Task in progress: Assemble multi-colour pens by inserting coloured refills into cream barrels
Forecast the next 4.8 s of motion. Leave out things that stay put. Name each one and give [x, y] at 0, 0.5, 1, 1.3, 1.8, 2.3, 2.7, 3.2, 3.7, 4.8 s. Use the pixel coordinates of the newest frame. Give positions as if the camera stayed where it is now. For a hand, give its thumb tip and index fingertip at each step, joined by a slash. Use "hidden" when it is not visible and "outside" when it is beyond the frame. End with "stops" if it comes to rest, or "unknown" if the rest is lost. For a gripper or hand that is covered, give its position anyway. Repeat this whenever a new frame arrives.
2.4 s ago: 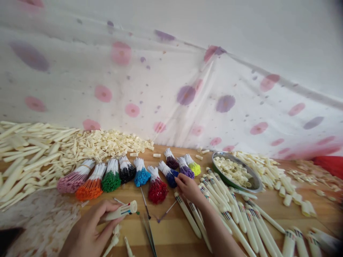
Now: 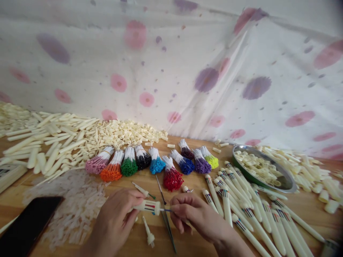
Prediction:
cream slotted pen barrel: [146, 206] [143, 205] [139, 199] [137, 200] [138, 204] [138, 204] [138, 205] [139, 206] [139, 206] [148, 208]
teal tweezers: [168, 228] [168, 228] [168, 208] [176, 205] [172, 219] [172, 220] [172, 220] [173, 220] [173, 221] [176, 215]
left hand: [134, 203]/[144, 203] [136, 202]/[141, 203] [134, 200]/[135, 198] [134, 197]/[134, 198] [131, 198]/[134, 200] [130, 199]/[133, 201] [130, 199]/[133, 202] [130, 199]/[133, 201] [133, 199]/[135, 202] [140, 204]/[149, 201]
right hand: [172, 207]/[180, 224] [173, 195]/[175, 216] [174, 213]/[170, 210] [176, 206]/[171, 209] [164, 217]/[161, 221] [163, 220]/[160, 223] [163, 219]/[160, 224] [162, 220]/[160, 223] [164, 220]/[160, 226] [176, 213]/[172, 223]

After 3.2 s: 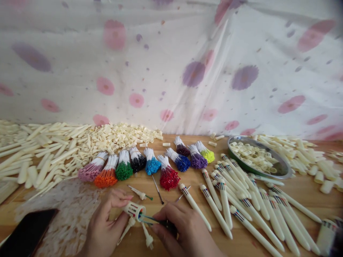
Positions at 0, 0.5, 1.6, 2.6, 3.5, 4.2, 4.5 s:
cream slotted pen barrel: [133, 210] [133, 210] [141, 212] [136, 211] [133, 212] [134, 207] [132, 200]
teal tweezers: [162, 223] [162, 224] [163, 218] [164, 216] [155, 236] [167, 208] [165, 202]
left hand: [124, 204]/[127, 207] [126, 204]/[128, 207] [134, 209]/[141, 204] [131, 212]/[131, 211] [130, 205]/[128, 210] [126, 206]/[129, 210] [131, 201]/[127, 203]
right hand: [156, 223]/[154, 225] [157, 222]/[155, 228] [168, 214]/[165, 225] [166, 216]/[164, 220] [149, 249]/[146, 219] [161, 187]/[163, 196] [166, 202]/[168, 205]

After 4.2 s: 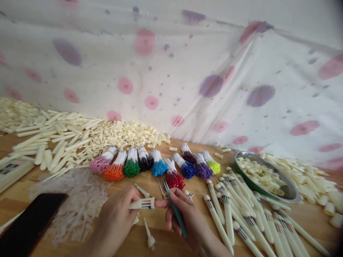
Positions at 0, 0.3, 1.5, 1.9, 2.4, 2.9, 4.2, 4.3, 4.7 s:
cream slotted pen barrel: [141, 204] [139, 197] [140, 197] [140, 198] [160, 194] [166, 187] [144, 190] [145, 191] [147, 194]
teal tweezers: [176, 210] [169, 204] [183, 218] stops
bundle of brown refills: [188, 154] [188, 154] [192, 153] [194, 163] [193, 163] [191, 167] [191, 163] stops
left hand: [133, 202]/[137, 206] [138, 198]/[135, 199] [142, 199]/[136, 201] [142, 199]/[136, 200] [167, 197]/[160, 200] [173, 191]/[167, 189] [138, 188]/[141, 187] [138, 188]/[142, 188] [140, 191]/[145, 191]
right hand: [171, 188]/[170, 198] [171, 204]/[173, 208] [187, 151]/[189, 149] [193, 158]/[193, 155] [199, 164]/[200, 161] [193, 167]/[193, 164] [196, 204]/[198, 214] [194, 204]/[198, 214] [190, 205]/[192, 214]

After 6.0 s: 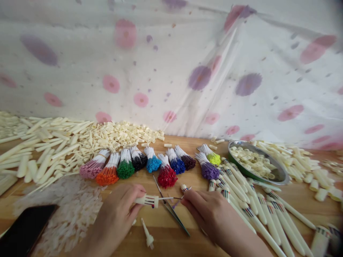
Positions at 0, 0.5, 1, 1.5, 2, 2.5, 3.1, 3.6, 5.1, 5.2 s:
cream slotted pen barrel: [145, 201] [149, 206] [140, 196] [137, 193] [138, 195] [139, 196] [141, 197] [148, 204] [131, 186] [131, 187]
teal tweezers: [176, 217] [176, 217] [167, 205] [170, 195] [172, 206] [167, 208] [165, 209] [165, 210] [169, 218] [169, 218]
brown-tipped refill: [168, 198] [165, 207] [155, 197] [150, 193] [152, 199] [153, 201] [154, 202] hidden hidden hidden
left hand: [136, 198]/[144, 198] [145, 204]/[148, 204] [135, 197]/[137, 197] [129, 193]/[131, 192] [128, 190]/[132, 196] [129, 192]/[134, 197] [131, 193]/[137, 198] [141, 198]/[146, 202] [132, 184]/[129, 185] [129, 185]/[129, 186]
right hand: [185, 199]/[188, 209] [174, 209]/[175, 215] [168, 208]/[171, 203] [173, 196]/[170, 197] [168, 209]/[164, 203] [161, 207]/[162, 213] [162, 207]/[163, 218] [169, 210]/[165, 215] [217, 160]/[219, 166] [217, 161]/[222, 167]

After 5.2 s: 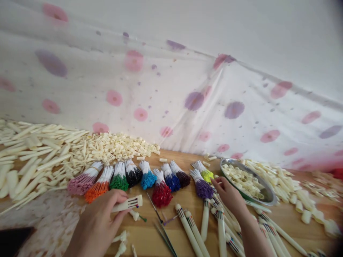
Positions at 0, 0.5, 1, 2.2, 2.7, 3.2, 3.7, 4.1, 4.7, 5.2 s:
cream slotted pen barrel: [128, 204] [128, 206] [129, 206] [133, 212] [135, 215] [137, 218] [138, 220] [142, 225] [138, 218] [136, 215]
purple-tipped refill: hidden hidden hidden [163, 222] [161, 222] [162, 224] [163, 225] [160, 229] [157, 219] [155, 216]
left hand: [125, 202]/[125, 204] [124, 204]/[125, 205] [125, 207]/[126, 206] [120, 207]/[128, 210] [121, 211]/[129, 213] [126, 212]/[133, 216] [128, 212]/[134, 219] [130, 217]/[137, 222] [128, 213]/[133, 216] [126, 211]/[131, 216]
right hand: [212, 179]/[217, 186] [205, 181]/[207, 190] [201, 180]/[203, 188] [180, 228]/[194, 238] [176, 227]/[191, 238] [176, 228]/[187, 239] [178, 229]/[188, 244] [166, 230]/[169, 245] [167, 218]/[163, 224] [163, 216]/[155, 223]

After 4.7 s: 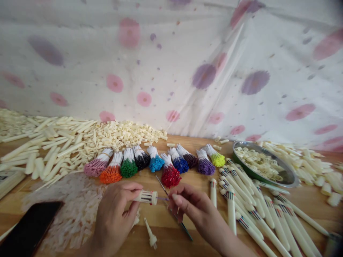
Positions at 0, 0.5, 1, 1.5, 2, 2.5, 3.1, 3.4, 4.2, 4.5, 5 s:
cream slotted pen barrel: [144, 197] [143, 195] [144, 196] [149, 201] [153, 198] [150, 197] [147, 197] [150, 203] [151, 203] [156, 205] [154, 205]
teal tweezers: [181, 223] [181, 223] [181, 223] [181, 223] [181, 223] [181, 223] [194, 188] [188, 201] [183, 203] [180, 205] [184, 206]
left hand: [135, 193]/[140, 196] [133, 191]/[138, 196] [134, 192]/[139, 197] [137, 197]/[144, 203] [142, 200]/[150, 201] [143, 199]/[147, 197] [143, 199]/[148, 193] [147, 205]/[153, 198] [147, 206]/[151, 201] [148, 206]/[156, 204] [148, 205]/[152, 202]
right hand: [172, 198]/[169, 203] [168, 196]/[162, 202] [168, 200]/[161, 203] [163, 204]/[156, 210] [167, 202]/[163, 209] [173, 197]/[173, 199] [190, 193]/[184, 189] [182, 205]/[180, 205] [182, 203]/[178, 207] [184, 212]/[178, 212] [186, 214]/[182, 208]

